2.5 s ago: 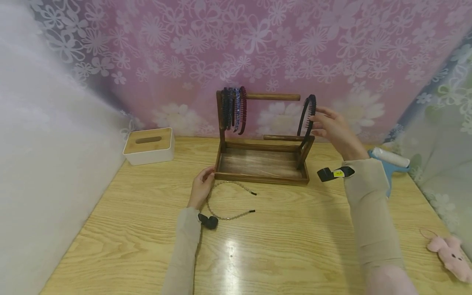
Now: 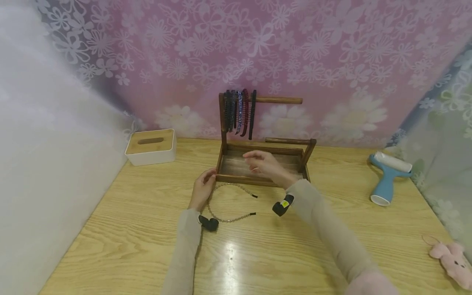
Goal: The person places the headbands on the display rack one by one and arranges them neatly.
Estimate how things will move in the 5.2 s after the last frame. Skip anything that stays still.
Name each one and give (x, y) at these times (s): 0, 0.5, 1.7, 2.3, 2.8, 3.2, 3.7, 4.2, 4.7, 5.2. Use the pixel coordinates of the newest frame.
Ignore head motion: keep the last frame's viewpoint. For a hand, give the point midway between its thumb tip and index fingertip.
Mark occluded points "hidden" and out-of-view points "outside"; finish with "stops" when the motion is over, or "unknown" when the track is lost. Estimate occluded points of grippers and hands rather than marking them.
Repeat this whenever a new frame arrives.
thin gold headband: (228, 203) (228, 203) (251, 208) (273, 197) (297, 192) (310, 187) (324, 166) (320, 139) (306, 121) (297, 120)
right hand: (249, 158) (228, 202) (253, 228) (281, 214) (305, 196) (322, 187) (332, 168) (327, 147) (313, 127) (297, 120)

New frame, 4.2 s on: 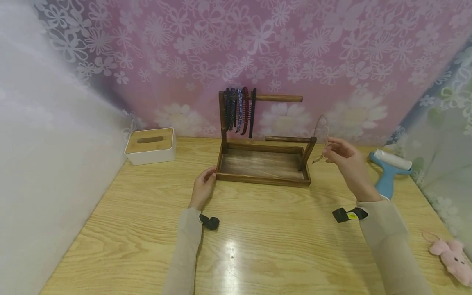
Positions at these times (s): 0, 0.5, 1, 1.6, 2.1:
thin gold headband: (320, 138) (306, 120) (297, 118) (262, 113) hidden
right hand: (328, 145) (313, 125) (298, 119) (271, 114) unknown

